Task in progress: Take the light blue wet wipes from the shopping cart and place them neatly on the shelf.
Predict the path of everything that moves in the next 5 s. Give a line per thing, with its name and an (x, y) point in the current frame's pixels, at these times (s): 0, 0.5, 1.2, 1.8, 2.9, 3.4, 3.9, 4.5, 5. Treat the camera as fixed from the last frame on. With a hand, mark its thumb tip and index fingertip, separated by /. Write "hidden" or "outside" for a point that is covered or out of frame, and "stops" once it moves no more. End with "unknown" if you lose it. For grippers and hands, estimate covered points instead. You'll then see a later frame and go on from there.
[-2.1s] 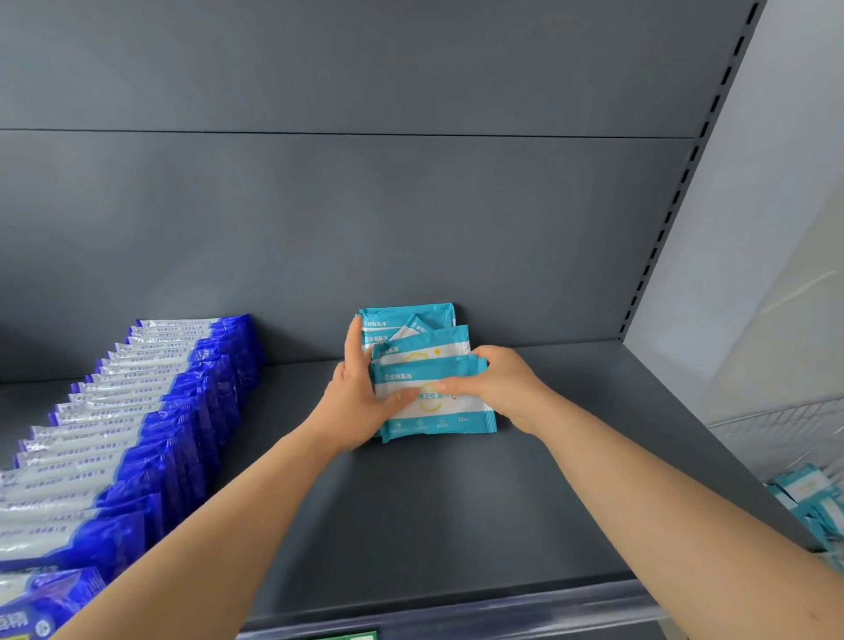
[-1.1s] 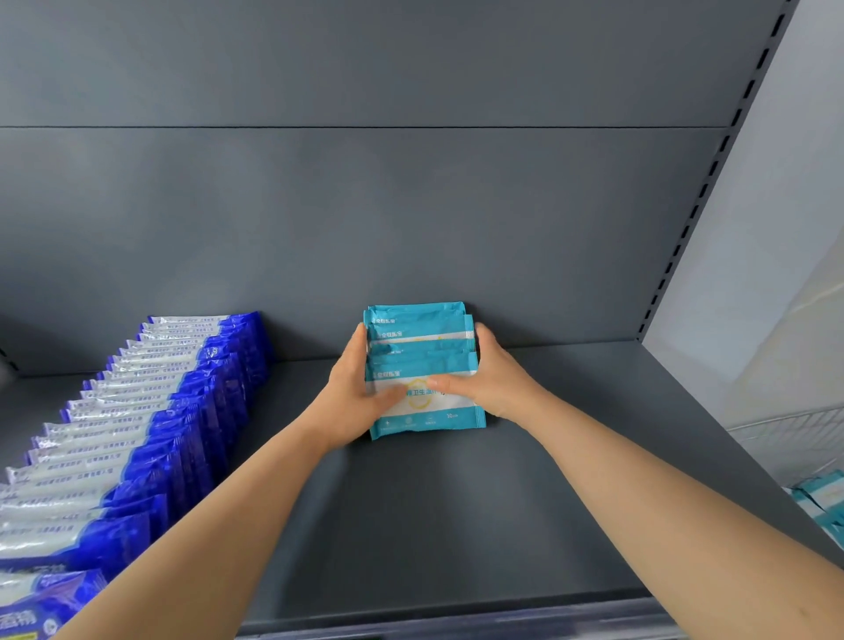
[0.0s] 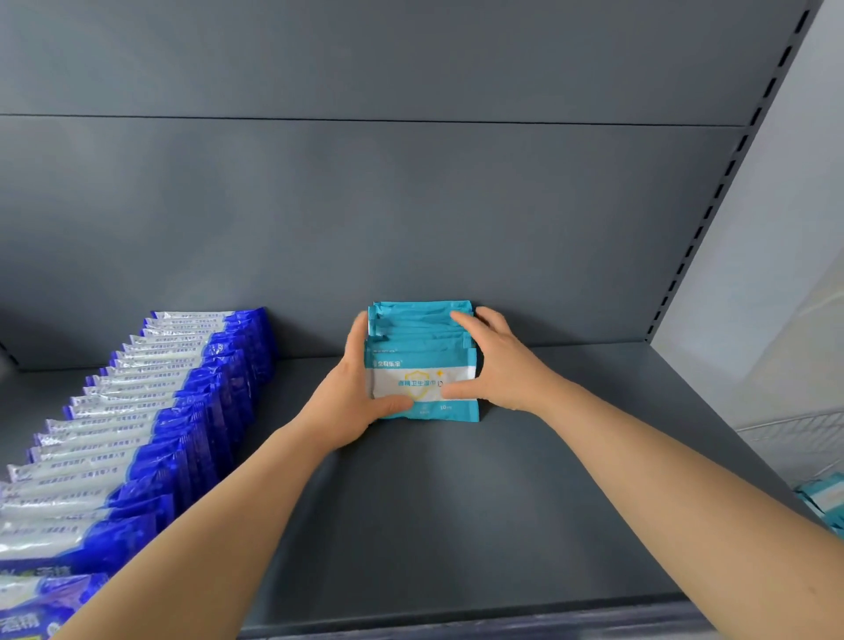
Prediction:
stack of light blue wet wipe packs: (422, 367) (423, 365) (423, 346) stops
bunch of light blue wet wipe packs: hidden hidden hidden hidden (841, 499) (797, 515) (836, 546) (809, 523) (804, 516)
bunch of light blue wet wipe packs: hidden hidden hidden hidden outside (830, 499) outside outside outside
left hand: (410, 400)/(368, 315) (416, 402)/(387, 359) (630, 393)/(599, 372) outside (835, 492)/(816, 484) (797, 520)/(785, 513) (837, 547)/(825, 540) (810, 523)/(802, 514) (810, 517)/(785, 502)
right hand: (440, 392)/(454, 311) (438, 389)/(454, 330) (662, 403)/(661, 350) outside outside (840, 507)/(826, 480) outside outside outside

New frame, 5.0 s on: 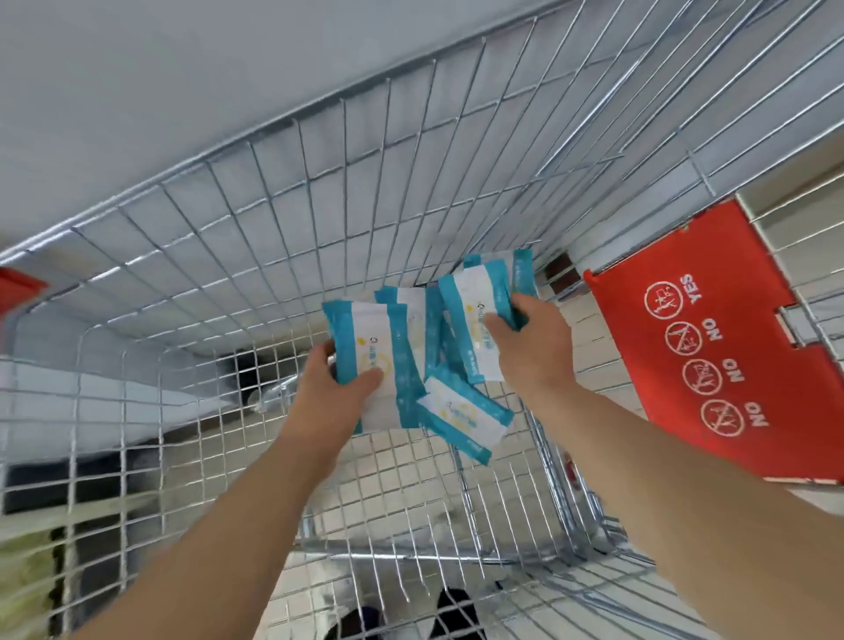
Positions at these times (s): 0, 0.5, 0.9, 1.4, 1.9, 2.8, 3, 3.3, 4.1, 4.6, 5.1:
bunch of light blue wet wipe packs: (373, 364) outside hidden hidden hidden hidden hidden hidden hidden hidden hidden
bunch of light blue wet wipe packs: (480, 321) (408, 284) hidden hidden hidden hidden hidden hidden hidden hidden hidden
left hand: (378, 367)/(353, 338) outside unknown
right hand: (490, 314)/(496, 327) (421, 259)/(413, 241) unknown

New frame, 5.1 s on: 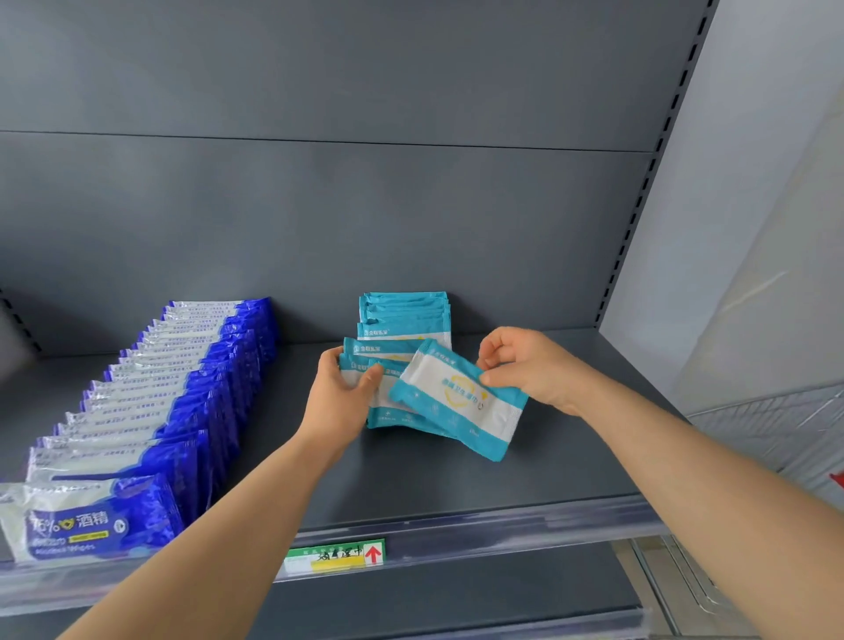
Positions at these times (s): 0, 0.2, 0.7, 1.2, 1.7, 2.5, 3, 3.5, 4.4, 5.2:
bunch of light blue wet wipe packs: (372, 372) (373, 379) (399, 415) (403, 357) (396, 365) (407, 367) (404, 368) (405, 360) (422, 351) hidden
bunch of light blue wet wipe packs: (460, 399) (442, 413) (418, 396) (412, 368) (406, 382) (412, 388) (410, 385) (407, 387) (422, 392) hidden
left hand: (376, 363)/(358, 352) (420, 396)/(379, 366) (401, 395)/(377, 375) (397, 381)/(357, 320) (396, 400)/(336, 342) (399, 404)/(379, 353) (396, 395)/(365, 352) (393, 399)/(354, 368) (614, 378)/(596, 346) outside
right hand: (483, 382)/(480, 365) (460, 390)/(458, 374) (432, 424)/(442, 340) (430, 383)/(432, 298) (432, 398)/(449, 316) (450, 394)/(443, 339) (456, 367)/(461, 352) (464, 361)/(466, 355) (658, 380)/(654, 350) outside

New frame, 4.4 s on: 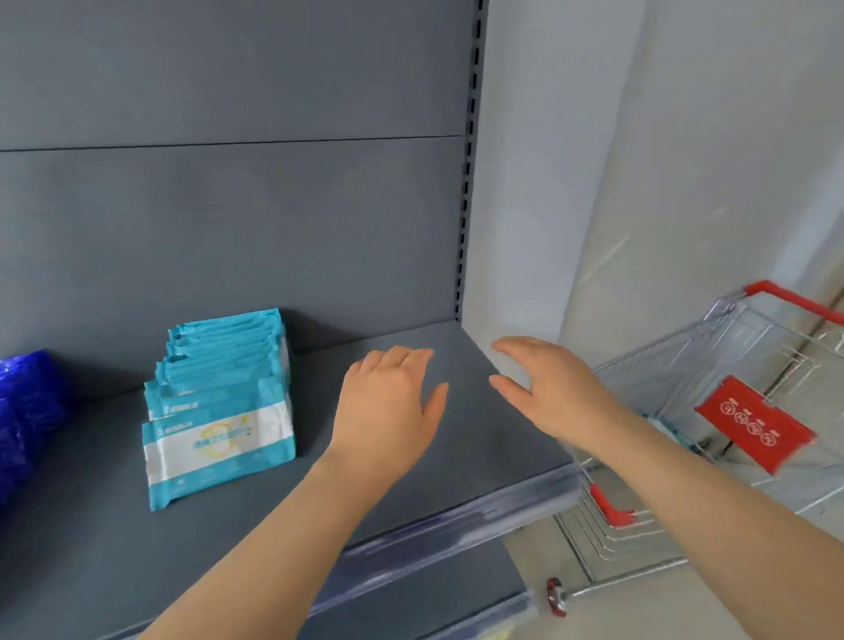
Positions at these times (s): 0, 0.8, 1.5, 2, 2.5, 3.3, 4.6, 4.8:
bunch of light blue wet wipe packs: hidden (631, 443) (631, 443) (631, 443) (635, 450) (654, 445) (655, 366) (584, 378)
bunch of light blue wet wipe packs: hidden (670, 475) (670, 475) (675, 475) (668, 436) (676, 436) (689, 312) (629, 315)
left hand: (442, 382)/(427, 349) (710, 377)/(692, 368) (643, 424)/(637, 426) (635, 444)/(621, 441) (631, 453)/(629, 452) (652, 452)/(636, 443) (619, 372)/(567, 352) (550, 398)/(494, 390)
right hand: (491, 375)/(491, 341) (770, 382)/(758, 372) (696, 450)/(692, 447) (681, 473)/(679, 469) (674, 435)/(673, 434) (683, 435)/(681, 430) (670, 307)/(667, 296) (601, 303)/(596, 290)

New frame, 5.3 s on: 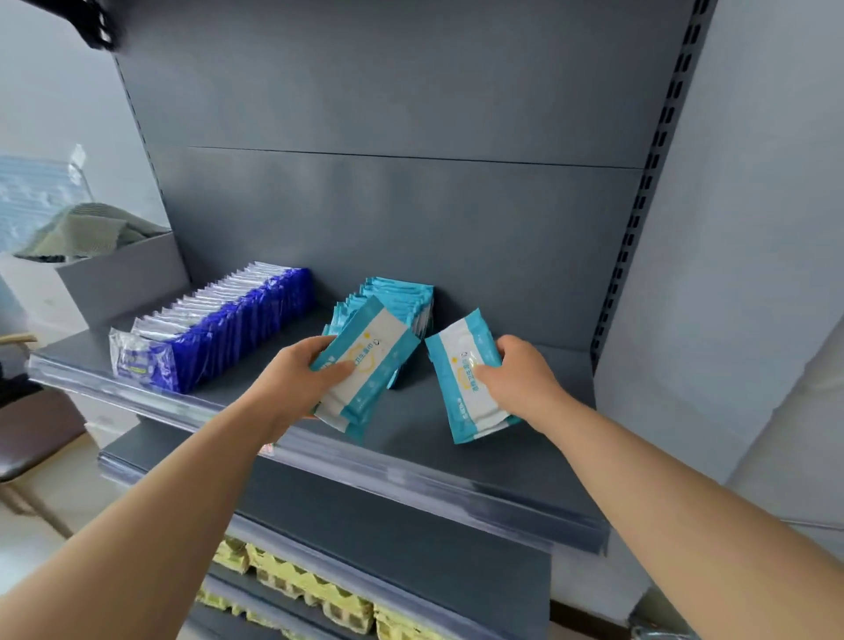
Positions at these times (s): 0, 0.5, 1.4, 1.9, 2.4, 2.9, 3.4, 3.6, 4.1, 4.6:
bunch of light blue wet wipe packs: (365, 363) (345, 337) (269, 327) (277, 316) (213, 293) stops
bunch of light blue wet wipe packs: (472, 376) (456, 371) (461, 369) (441, 376) (421, 351) (351, 352) (369, 350) (352, 358) (335, 367) (329, 383)
left hand: (355, 364)/(351, 341) (360, 359)/(355, 328) (339, 366)/(356, 339) (344, 350)/(341, 308) (335, 351)/(324, 337) (335, 362)/(334, 353) (324, 365)/(317, 364) (326, 362)/(318, 361) (318, 366)/(325, 332) (325, 350)/(334, 311)
right hand: (480, 365)/(484, 361) (424, 352)/(440, 323) (372, 362)/(398, 339) (441, 381)/(468, 381) (435, 347)/(443, 344) (371, 346)/(377, 337) (385, 352)/(402, 342) (371, 369)/(391, 363) (342, 382)/(381, 348) (375, 376)/(413, 343)

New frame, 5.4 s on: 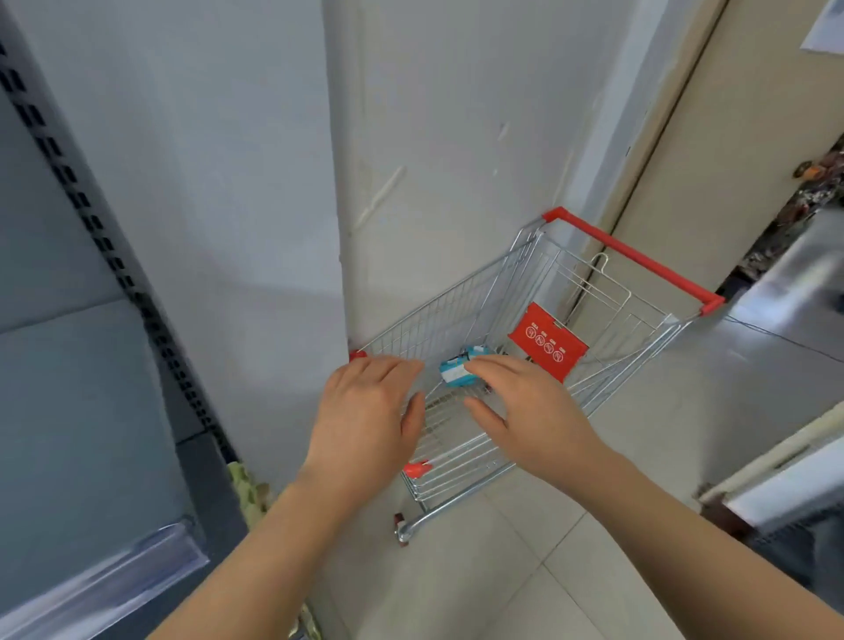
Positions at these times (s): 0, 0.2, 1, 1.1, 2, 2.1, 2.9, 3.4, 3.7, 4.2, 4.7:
bunch of light blue wet wipe packs: (458, 371) (458, 371) (458, 371) (458, 371) (461, 373) (458, 373) (459, 376) (455, 366) (445, 330) (340, 345) outside
bunch of light blue wet wipe packs: hidden (486, 362) (486, 362) (486, 362) (499, 397) (505, 404) (483, 370) (480, 353) (466, 311) (375, 283) (13, 381)
left hand: (417, 396)/(415, 379) (472, 371)/(465, 362) (465, 337)/(461, 331) (461, 347)/(458, 343) (460, 379)/(453, 379) (458, 377)/(455, 381) (458, 380)/(442, 375) (453, 367)/(449, 367) (438, 328)/(437, 325) (319, 343)/(324, 341) outside
right hand: (467, 399)/(465, 367) (524, 369)/(520, 344) (510, 337)/(508, 333) (505, 345)/(502, 341) (503, 394)/(494, 385) (503, 398)/(497, 390) (486, 363)/(488, 365) (484, 345)/(487, 343) (468, 302)/(471, 298) (375, 263)/(385, 258) (0, 324)/(29, 308)

